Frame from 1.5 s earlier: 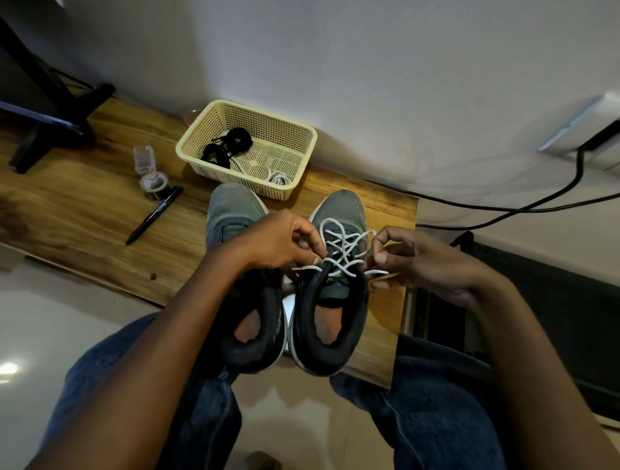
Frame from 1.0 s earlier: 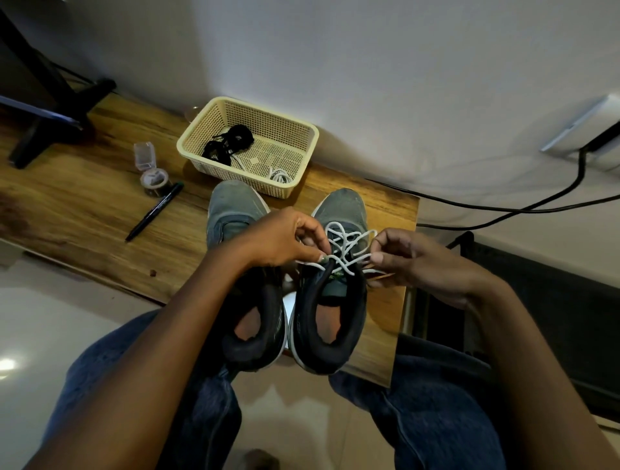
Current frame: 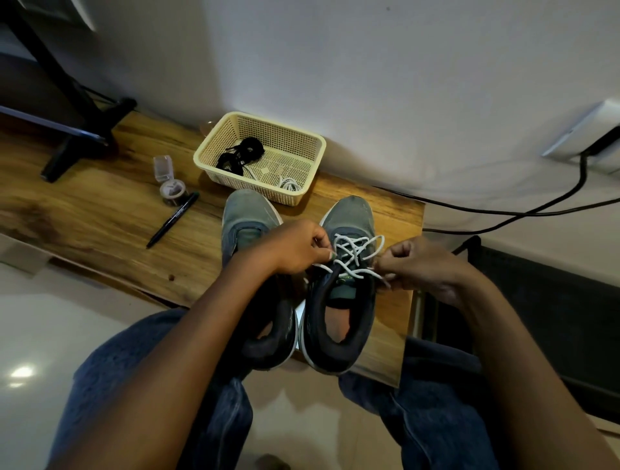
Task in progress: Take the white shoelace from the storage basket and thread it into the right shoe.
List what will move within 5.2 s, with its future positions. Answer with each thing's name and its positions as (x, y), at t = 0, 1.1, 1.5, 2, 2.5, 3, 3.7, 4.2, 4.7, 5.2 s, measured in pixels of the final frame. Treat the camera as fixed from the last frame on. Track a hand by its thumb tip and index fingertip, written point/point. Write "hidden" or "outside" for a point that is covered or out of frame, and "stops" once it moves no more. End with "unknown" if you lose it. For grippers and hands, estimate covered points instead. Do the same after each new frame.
left hand: (335, 254)/(331, 258) (338, 250)/(331, 258) (345, 255)/(328, 264) (339, 255)/(327, 267) (334, 245)/(327, 262) (333, 243)/(319, 259) (339, 258)/(327, 268) (341, 249)/(333, 255) (333, 228)/(332, 217) (297, 241)/(310, 249)
right hand: (369, 268)/(374, 277) (367, 269)/(372, 276) (370, 262)/(373, 273) (371, 258)/(372, 271) (372, 259)/(371, 271) (371, 260)/(370, 271) (370, 259)/(370, 272) (372, 262)/(374, 274) (372, 261)/(373, 275) (392, 264)/(379, 278)

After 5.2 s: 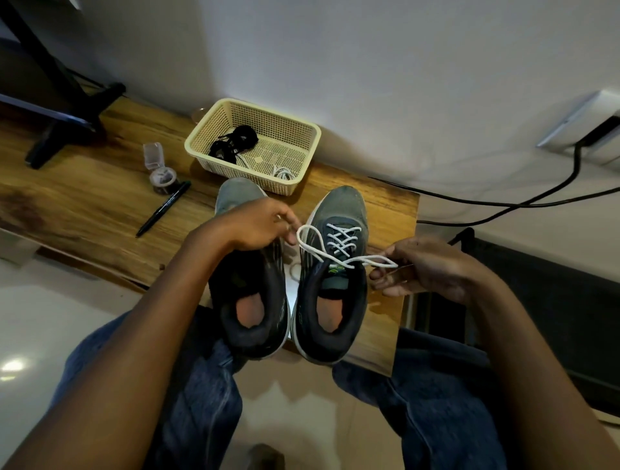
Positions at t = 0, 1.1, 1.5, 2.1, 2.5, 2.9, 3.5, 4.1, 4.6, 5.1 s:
white shoelace: (339, 247) (342, 250) (342, 248) (343, 246) (344, 247) (344, 245) (343, 247) (343, 247) (343, 248) (350, 241)
left hand: (291, 230)/(304, 238) (278, 247)/(281, 249) (260, 234)/(261, 232) (306, 250)/(301, 253) (316, 251)/(309, 254) (311, 254)/(307, 259) (317, 230)/(331, 216) (311, 234)/(335, 217) (320, 217)/(312, 232) (357, 209)/(370, 181)
right hand: (386, 253)/(373, 267) (420, 254)/(413, 255) (429, 259)/(428, 260) (379, 275)/(381, 278) (376, 275)/(376, 272) (382, 268)/(385, 274) (372, 221)/(369, 224) (367, 234)/(346, 222) (395, 232)/(390, 235) (381, 211)/(372, 191)

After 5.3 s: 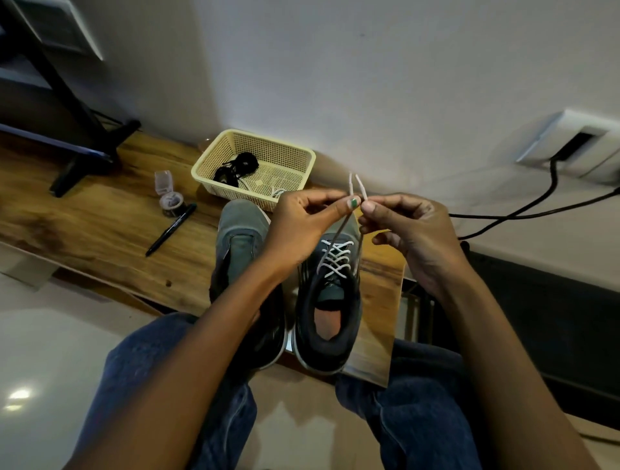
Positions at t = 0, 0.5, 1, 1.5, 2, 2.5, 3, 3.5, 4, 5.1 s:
grey and black sneaker: (330, 291) (330, 291) (330, 291) (330, 291) (330, 291) (330, 291) (331, 289) (326, 295) (283, 321) (270, 298)
grey and black sneaker: (245, 281) (245, 281) (245, 281) (245, 281) (245, 281) (245, 281) (248, 283) (241, 284) (207, 234) (346, 279)
white shoelace: (338, 250) (339, 250) (338, 251) (339, 245) (340, 270) (339, 278) (336, 272) (328, 281) (284, 280) (264, 280)
left hand: (351, 202)/(355, 187) (355, 197)/(355, 181) (359, 197)/(362, 181) (347, 204)/(353, 199) (339, 291)/(332, 291) (334, 298)/(330, 298) (269, 257)/(230, 231) (215, 287)/(221, 286) (162, 230)/(166, 230) (331, 227)/(331, 221)
right hand: (365, 208)/(362, 201) (367, 205)/(365, 198) (366, 205)/(370, 197) (331, 264)/(332, 261) (351, 293)/(348, 285) (355, 277)/(351, 276) (326, 274)/(348, 249) (335, 300)/(330, 271) (282, 308)/(276, 275) (360, 218)/(361, 230)

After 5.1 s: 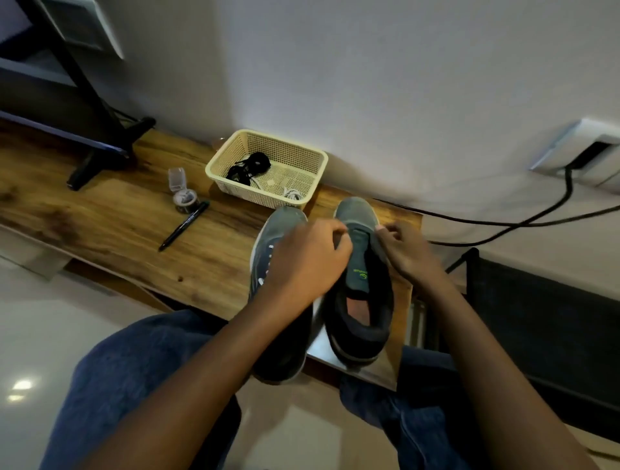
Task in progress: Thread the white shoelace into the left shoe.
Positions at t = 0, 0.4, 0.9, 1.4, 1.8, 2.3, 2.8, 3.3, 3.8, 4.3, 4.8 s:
white shoelace: (293, 195) (293, 195) (298, 163) (335, 190) (354, 184) (316, 212) (323, 197) (321, 220) (361, 220) (319, 227) (316, 235)
left hand: (347, 228)/(347, 223) (276, 176)/(285, 176) (270, 170)/(277, 176) (321, 189)/(326, 182) (288, 182)/(292, 170) (359, 198)/(376, 229) (295, 164)/(314, 161) (269, 170)/(279, 161) (347, 222)/(348, 229) (243, 175)/(241, 182) (290, 198)/(281, 174)
right hand: (374, 221)/(374, 232) (303, 172)/(285, 165) (311, 164)/(310, 163) (346, 204)/(350, 190) (429, 183)/(434, 181) (367, 191)/(357, 178) (378, 218)/(361, 218) (401, 226)/(385, 230) (382, 180)/(375, 180) (444, 179)/(432, 174) (342, 230)/(351, 237)

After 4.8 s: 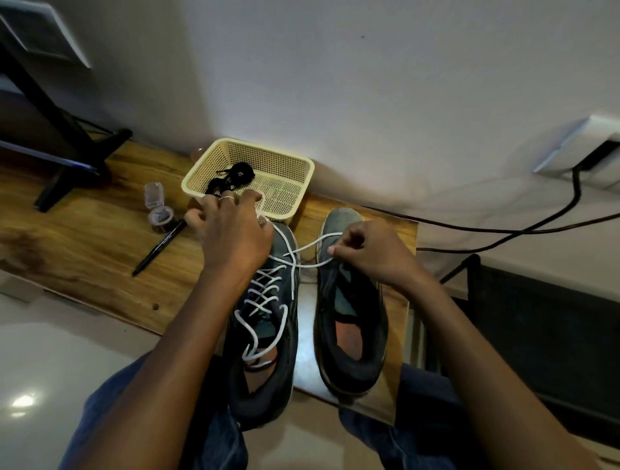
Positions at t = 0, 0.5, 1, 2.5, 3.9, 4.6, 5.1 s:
grey and black sneaker: (349, 302) (349, 302) (349, 303) (349, 314) (350, 318) (350, 323) (356, 326)
white shoelace: (298, 254) (310, 249) (322, 248) (275, 250) (267, 253) (274, 255) (276, 254)
left hand: (269, 215)/(257, 189) (314, 269)/(325, 239) (317, 214)/(318, 210) (358, 259)/(353, 260) (359, 265)/(351, 257) (347, 268)/(344, 266) (353, 271)/(347, 270)
right hand: (327, 248)/(338, 255) (351, 254)/(364, 263) (369, 248)/(379, 262) (369, 279)/(359, 270) (365, 273)/(364, 277) (360, 279)/(361, 280) (362, 272)/(363, 277)

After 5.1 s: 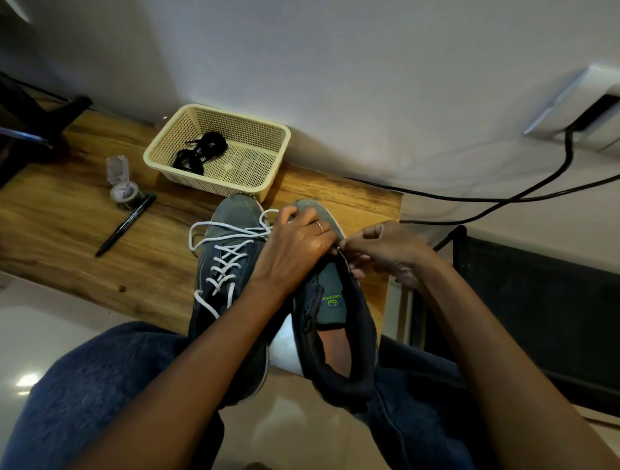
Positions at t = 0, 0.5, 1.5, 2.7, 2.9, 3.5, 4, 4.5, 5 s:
white shoelace: (247, 230) (318, 242) (314, 239) (334, 240) (332, 238) (332, 239) (310, 218) (322, 218) (335, 212)
left hand: (330, 246)/(324, 246) (330, 251)/(332, 221) (324, 245)/(318, 225) (322, 244)/(318, 225) (320, 235)/(315, 226) (320, 211)/(297, 225) (295, 179)/(303, 179) (296, 185)/(306, 187) (305, 188)/(306, 197)
right hand: (339, 247)/(340, 252) (359, 232)/(355, 234) (329, 240)/(337, 241) (356, 208)/(357, 216) (335, 233)/(335, 234) (355, 208)/(368, 199) (314, 183)/(322, 190) (350, 172)/(343, 178) (371, 169)/(363, 175)

